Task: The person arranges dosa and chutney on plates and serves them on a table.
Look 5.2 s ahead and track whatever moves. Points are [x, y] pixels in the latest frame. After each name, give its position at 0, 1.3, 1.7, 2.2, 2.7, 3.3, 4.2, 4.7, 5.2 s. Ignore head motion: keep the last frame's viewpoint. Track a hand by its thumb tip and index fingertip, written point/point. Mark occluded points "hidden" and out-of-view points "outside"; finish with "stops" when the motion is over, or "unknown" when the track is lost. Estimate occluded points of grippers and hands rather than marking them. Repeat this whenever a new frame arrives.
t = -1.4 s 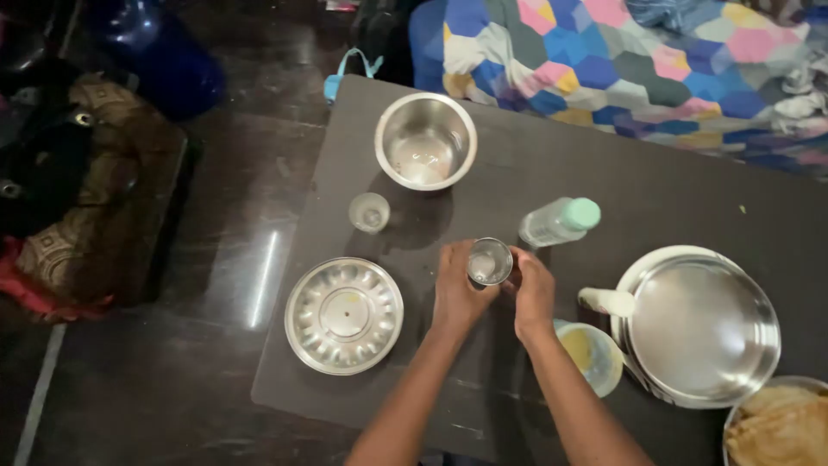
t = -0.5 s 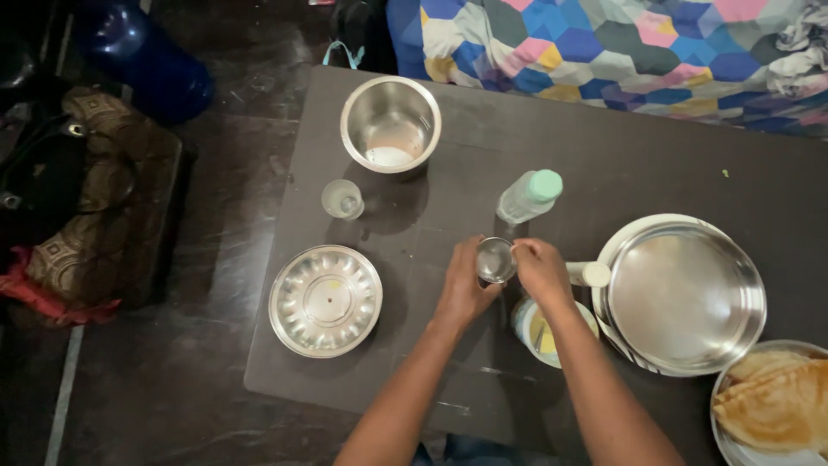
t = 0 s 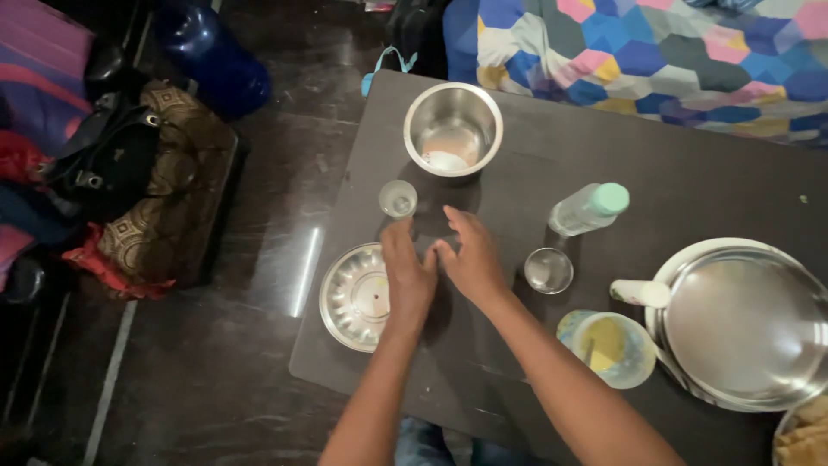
small steel tumbler: [547, 271] [547, 271] [547, 271] [531, 264] [538, 268] [550, 279] stops
small clear glass: [399, 199] [469, 248] [485, 256] [489, 259] [501, 263] [511, 266] [508, 277] stops
clear bottle with mint cap: [586, 210] [586, 210] [586, 210] [586, 210] [586, 210] [586, 210] [541, 223] [538, 228] [552, 240]
left hand: [432, 248]/[409, 216] [471, 267]/[456, 228] [485, 275]/[472, 236] [486, 279]/[474, 239] [498, 282]/[489, 241] [513, 293]/[498, 236] [528, 240]/[525, 207] [525, 244]/[521, 214] [544, 255]/[540, 231]
right hand: [439, 243]/[447, 208] [477, 260]/[474, 224] [490, 275]/[489, 235] [511, 288]/[519, 227] [527, 288]/[532, 242] [548, 271]/[565, 232] [535, 228]/[551, 199] [528, 238]/[549, 205] [557, 249]/[575, 223]

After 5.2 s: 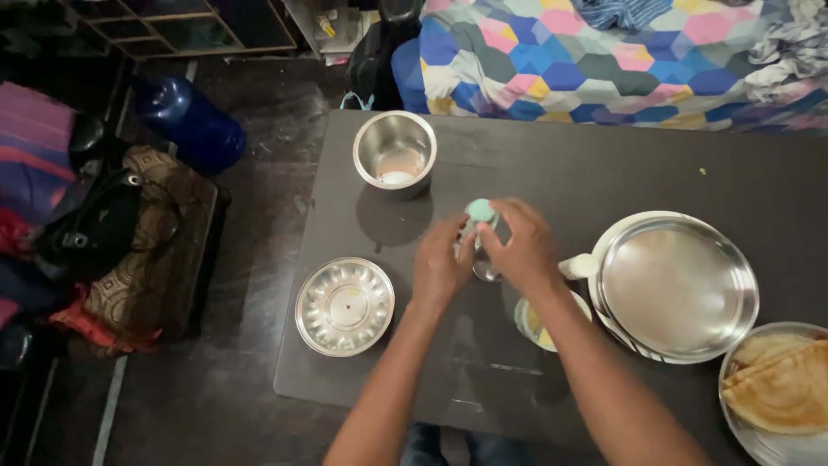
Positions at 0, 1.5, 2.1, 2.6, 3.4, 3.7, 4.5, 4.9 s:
clear bottle with mint cap: [477, 223] [463, 212] stops
plastic chutney tub with spoon: [546, 321] [538, 317] [485, 322] [463, 313] [457, 304] stops
fluted steel lid: [345, 307] [345, 307] [345, 307] [345, 307] [345, 307] [337, 293] [382, 176] [384, 151]
left hand: [473, 236]/[466, 216] [538, 321]/[510, 303] [474, 323]/[454, 302] [454, 316]/[432, 294] [355, 329]/[325, 323] [337, 328]/[319, 329] [362, 213]/[360, 209] [362, 185]/[362, 183]
right hand: [481, 229]/[493, 204] [546, 311]/[554, 302] [504, 311]/[505, 303] [490, 313]/[488, 291] [386, 339]/[384, 307] [371, 322]/[378, 291] [426, 194]/[442, 170] [445, 141]/[441, 133]

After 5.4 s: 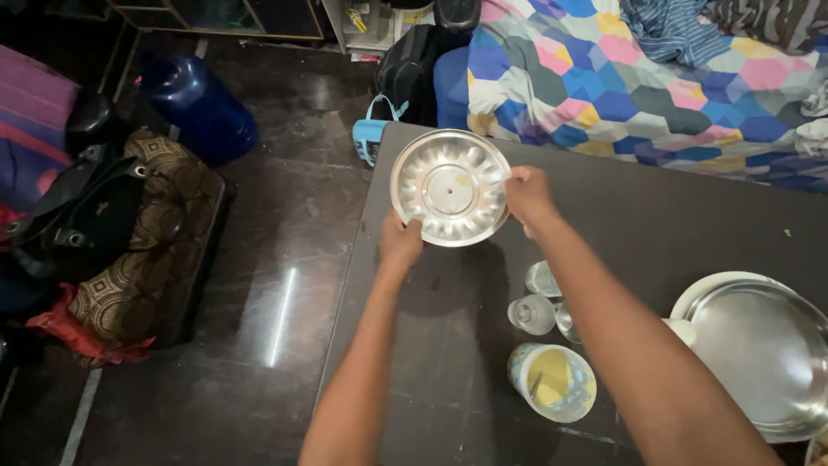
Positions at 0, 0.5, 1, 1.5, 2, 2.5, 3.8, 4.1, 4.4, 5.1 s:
fluted steel lid: [452, 188] [424, 198] [394, 164] stops
flat steel plate: [763, 356] [763, 356] [763, 356] [763, 356] [750, 325] [744, 339] [618, 213] [614, 204] stops
left hand: [416, 219]/[415, 209] [392, 226]/[389, 220] [506, 276]/[499, 257] [712, 354]/[703, 334] [706, 366]/[674, 345] [682, 366]/[672, 351] [597, 256]/[551, 241] [742, 309]/[709, 285] [740, 365]/[705, 331] [716, 358]/[655, 336]
right hand: [509, 183]/[499, 176] [482, 198]/[475, 188] [544, 224]/[545, 202] [712, 322]/[710, 305] [794, 355]/[800, 340] [804, 355]/[810, 347] [677, 237]/[672, 218] [724, 257]/[731, 236] [758, 317]/[773, 297] [816, 331]/[821, 318]

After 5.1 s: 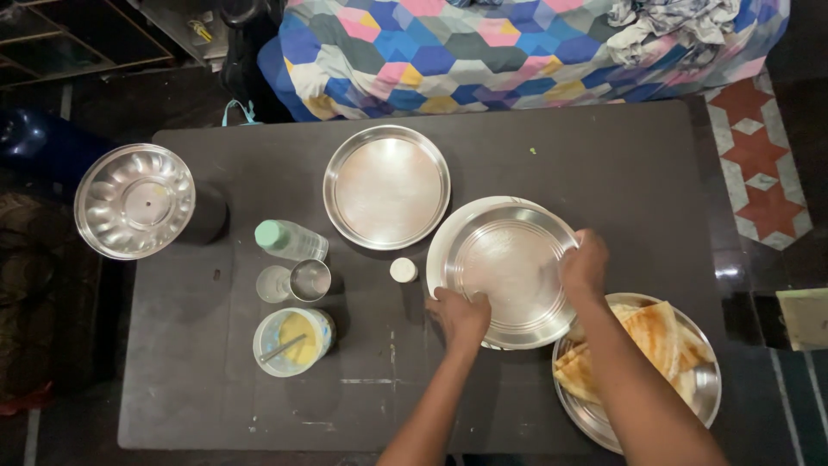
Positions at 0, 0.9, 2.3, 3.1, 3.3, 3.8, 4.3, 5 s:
deep ringed steel plate: [512, 273] [391, 308] [188, 333] stops
left hand: [481, 296]/[438, 292] [322, 367]/[299, 354] [175, 394]/[142, 394] [337, 314]/[324, 281] [447, 305]/[433, 285] [555, 324]/[545, 328] [553, 348]/[538, 349] [597, 343]/[564, 345]
right hand: [572, 248]/[575, 236] [460, 233]/[459, 215] [219, 293]/[214, 271] [345, 283]/[335, 258] [453, 279]/[459, 248] [578, 280]/[576, 262] [594, 299]/[593, 294] [637, 322]/[632, 292]

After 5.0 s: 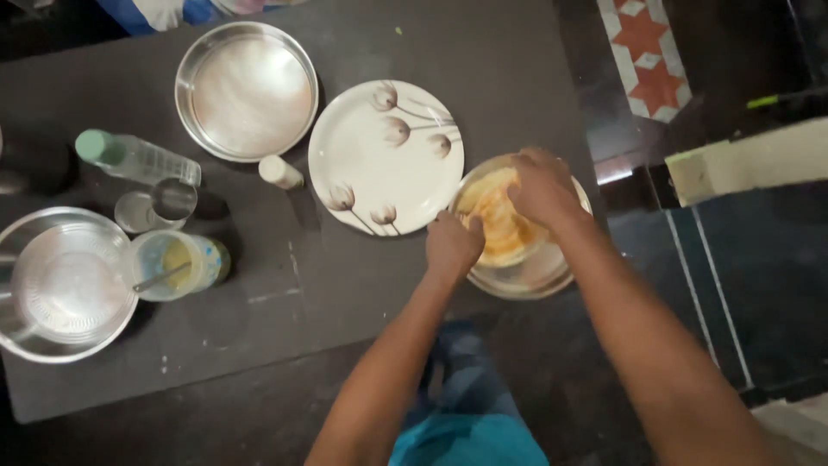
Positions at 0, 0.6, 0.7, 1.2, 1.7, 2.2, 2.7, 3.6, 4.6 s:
steel serving plate: [520, 227] [506, 229] [508, 230] [512, 229] [474, 207] [415, 260] [372, 248] [351, 250] [345, 262]
folded dosa: [501, 220] [499, 218] [503, 221] [500, 221] [456, 201] [381, 275] [320, 269] [338, 246] [395, 144]
left hand: [476, 222]/[452, 233] [513, 260]/[444, 248] [506, 274]/[442, 256] [466, 284]/[465, 278] [438, 266]/[449, 257] [373, 323]/[388, 304] [310, 305]/[332, 303] [257, 270]/[288, 259] [261, 275]/[285, 270]
right hand: [508, 195]/[503, 168] [531, 254]/[564, 214] [541, 246]/[569, 211] [586, 240]/[582, 229] [569, 200]/[582, 169] [415, 219]/[375, 202] [342, 234]/[326, 224] [341, 234]/[328, 220] [403, 135]/[400, 123]

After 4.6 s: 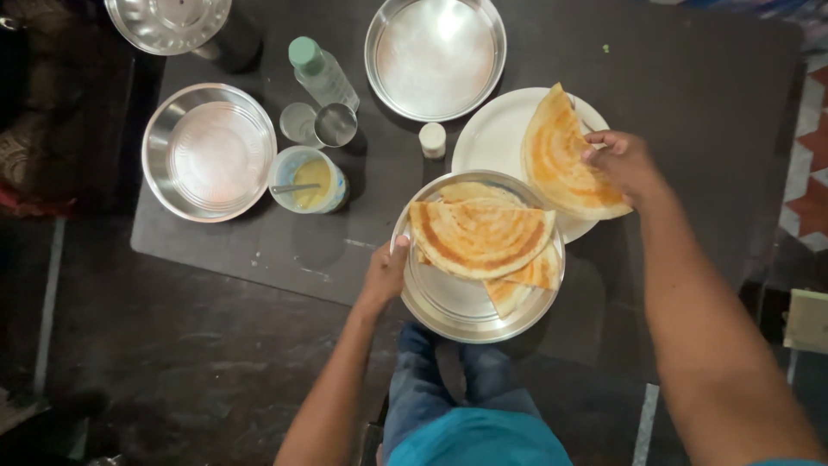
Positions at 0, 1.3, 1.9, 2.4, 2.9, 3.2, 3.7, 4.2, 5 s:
steel serving plate: [477, 256] [506, 232] [501, 216] [473, 184] [435, 171] [429, 165] [427, 162] [434, 161] [434, 143]
folded dosa: [567, 160] [577, 216] stops
folded dosa: [481, 237] [486, 223] [464, 216] [443, 113] outside [455, 19] [445, 25] [420, 5] [420, 5]
folded dosa: hidden hidden hidden [475, 184] [448, 153] [442, 147] [440, 145] [446, 145] [417, 109]
left hand: [404, 239]/[416, 240] [425, 211]/[430, 200] [414, 183]/[424, 171] [382, 147]/[394, 138] [348, 145]/[359, 139] [339, 135]/[350, 125] [338, 133]/[352, 127] [342, 135]/[355, 130] [331, 133]/[347, 122]
right hand: [583, 155]/[582, 142] [511, 210]/[510, 180] [510, 182]/[501, 167] [508, 90]/[496, 75] outside [480, 40]/[472, 22] [489, 73]/[486, 53] [488, 47]/[477, 32] [425, 141]/[427, 137]

